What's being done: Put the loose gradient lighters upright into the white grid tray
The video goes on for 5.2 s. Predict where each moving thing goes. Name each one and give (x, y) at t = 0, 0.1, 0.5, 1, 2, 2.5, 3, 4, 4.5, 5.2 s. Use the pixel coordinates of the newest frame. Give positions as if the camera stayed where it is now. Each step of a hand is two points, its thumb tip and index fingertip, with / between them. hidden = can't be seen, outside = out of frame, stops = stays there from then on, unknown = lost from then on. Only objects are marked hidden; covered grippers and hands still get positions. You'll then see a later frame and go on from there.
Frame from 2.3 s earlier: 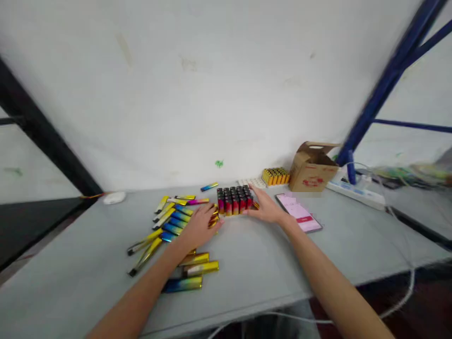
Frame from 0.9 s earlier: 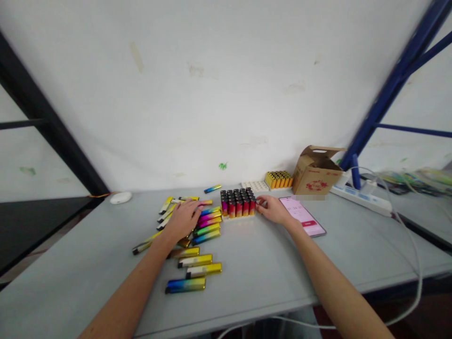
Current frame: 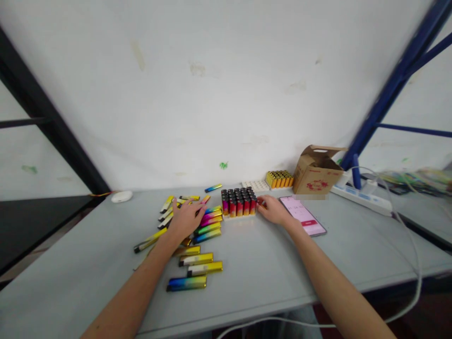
left hand: (205, 207)/(207, 206) (207, 207)/(208, 209) (208, 208)/(210, 209) (185, 198)/(189, 197) (201, 219)/(199, 220) (201, 217)/(199, 219) (207, 229)/(206, 223) (205, 225)/(206, 218) (194, 212)/(191, 207) (170, 207)/(168, 208)
right hand: (257, 205)/(256, 204) (257, 205)/(256, 203) (258, 205)/(256, 203) (257, 205)/(256, 204) (258, 206)/(257, 204) (258, 205)/(256, 203) (257, 205)/(256, 203) (262, 196)/(264, 195) (266, 192)/(265, 192) (269, 184)/(267, 199)

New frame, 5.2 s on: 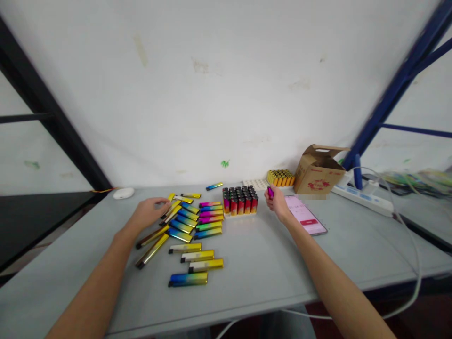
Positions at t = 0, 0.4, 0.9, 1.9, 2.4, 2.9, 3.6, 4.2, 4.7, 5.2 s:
magenta-gold gradient lighter: (270, 194) (270, 197) (267, 195) (261, 195) (230, 211) (231, 209) (228, 206) stops
left hand: (171, 204)/(169, 205) (171, 203)/(170, 204) (173, 204)/(171, 205) (179, 200)/(178, 194) (211, 215)/(216, 215) (210, 214)/(214, 216) (211, 213)/(214, 216) (208, 212)/(210, 213) (210, 217)/(211, 213) (214, 222)/(214, 215)
right hand: (270, 183)/(268, 198) (268, 188)/(270, 201) (264, 188)/(266, 199) (265, 186)/(256, 194) (233, 217)/(228, 211) (234, 212)/(230, 203) (232, 205)/(227, 200) (233, 204)/(228, 201) (257, 191)/(250, 190) (245, 217)/(247, 191)

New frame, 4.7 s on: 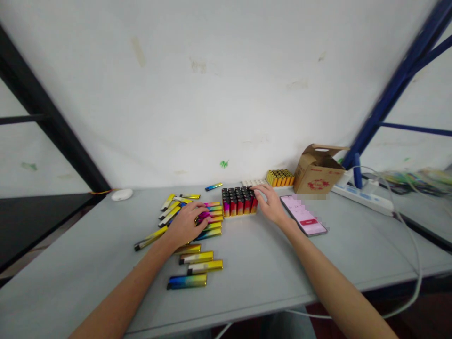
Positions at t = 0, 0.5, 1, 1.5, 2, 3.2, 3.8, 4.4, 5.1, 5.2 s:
blue-gold gradient lighter: (214, 186) (214, 186) (214, 186) (214, 186) (214, 185) (208, 199) (207, 200) (209, 201) stops
tray filled with magenta lighters: (239, 202) (240, 202) (240, 203) (241, 203) (240, 200) (229, 186) stops
white grid tray: (254, 184) (254, 184) (254, 184) (254, 184) (254, 184) (254, 184) (256, 185) (251, 206) (237, 219) (237, 219)
left hand: (210, 217)/(210, 214) (213, 222)/(213, 216) (213, 221)/(216, 216) (211, 217)/(214, 217) (211, 194)/(216, 188) (208, 209)/(209, 207) (210, 214)/(209, 207) (210, 213)/(209, 207) (206, 205)/(208, 199) (208, 207)/(209, 202)
right hand: (256, 191)/(250, 190) (245, 217)/(246, 191) (246, 217)/(246, 194) (246, 217)/(244, 198) (245, 214)/(245, 198) (234, 196)/(243, 184) (239, 191)/(249, 184) (249, 210)/(251, 198) (239, 216)/(237, 207) (239, 214)/(238, 206)

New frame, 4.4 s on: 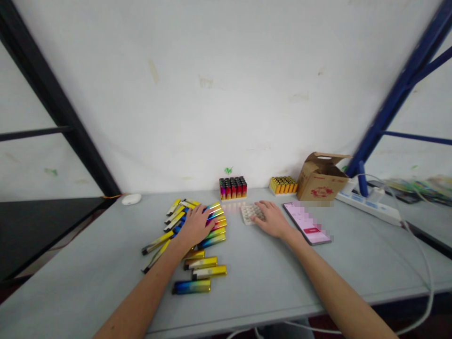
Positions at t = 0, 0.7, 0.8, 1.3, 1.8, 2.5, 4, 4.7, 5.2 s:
blue-gold gradient lighter: (213, 207) (213, 208) (215, 207) (221, 206) (228, 206) (252, 207) (265, 199) (259, 202) (260, 200)
white grid tray: (254, 213) (241, 226) (241, 225) (242, 225) (246, 223) stops
left hand: (214, 219)/(213, 213) (210, 211)/(212, 205) (212, 212)/(213, 208) (216, 213)/(216, 208) (216, 216)/(220, 209) (208, 212)/(212, 213) (214, 215)/(215, 214) (215, 215)/(218, 214) (230, 228)/(233, 223)
right hand: (252, 216)/(254, 205) (242, 222)/(240, 213) (242, 220)/(241, 212) (243, 217)/(241, 212) (234, 211)/(231, 203) (252, 208)/(252, 207) (264, 192)/(265, 203) (258, 195)/(258, 206) (264, 190)/(256, 199)

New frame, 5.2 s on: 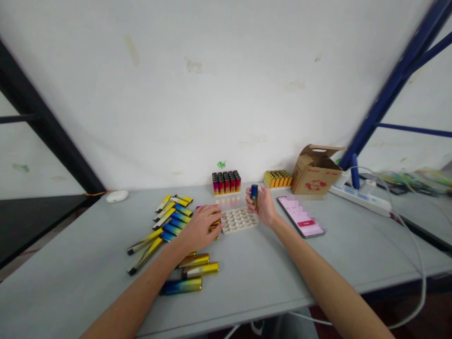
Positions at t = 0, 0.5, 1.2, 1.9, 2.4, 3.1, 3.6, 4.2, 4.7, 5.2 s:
magenta-gold gradient lighter: (202, 207) (202, 207) (202, 207) (202, 207) (210, 204) (237, 208) (263, 190) (261, 198) (259, 203) (259, 207)
left hand: (223, 225)/(227, 219) (225, 230)/(230, 219) (223, 224)/(228, 214) (203, 209)/(202, 207) (202, 208)/(202, 206) (224, 216)/(228, 202) (225, 222)/(227, 218) (224, 222)/(227, 215) (240, 225)/(242, 223) (239, 224)/(238, 222)
right hand: (258, 184)/(250, 193) (251, 192)/(248, 195) (251, 201)/(247, 204) (246, 207)/(241, 203) (258, 194)/(262, 179) (229, 214)/(228, 212) (254, 188)/(254, 195) (257, 189)/(241, 190) (253, 192)/(229, 188) (253, 194)/(227, 193)

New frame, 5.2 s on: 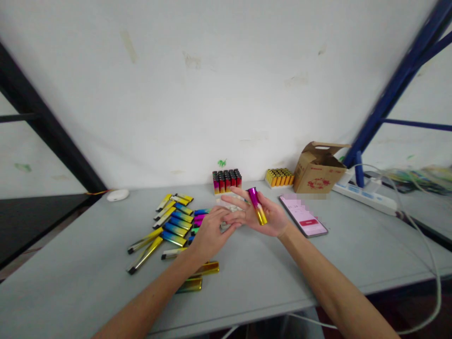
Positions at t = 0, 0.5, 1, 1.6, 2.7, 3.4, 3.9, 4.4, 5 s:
magenta-gold gradient lighter: (257, 206) (257, 205) (256, 201) (254, 203) (252, 203) (252, 205) (252, 202) (257, 198) (260, 196)
left hand: (239, 223)/(238, 221) (240, 223)/(242, 219) (240, 225)/(245, 224) (239, 224)/(240, 224) (237, 226)/(242, 225) (238, 225)/(243, 224) (238, 223)/(240, 222) (223, 213)/(225, 210) (222, 217)/(223, 212)
right hand: (253, 193)/(227, 191) (256, 191)/(231, 185) (256, 186)/(235, 180) (254, 187)/(236, 181) (252, 188)/(232, 183) (251, 188)/(228, 189) (251, 187)/(229, 188) (253, 185)/(240, 189) (253, 199)/(251, 197)

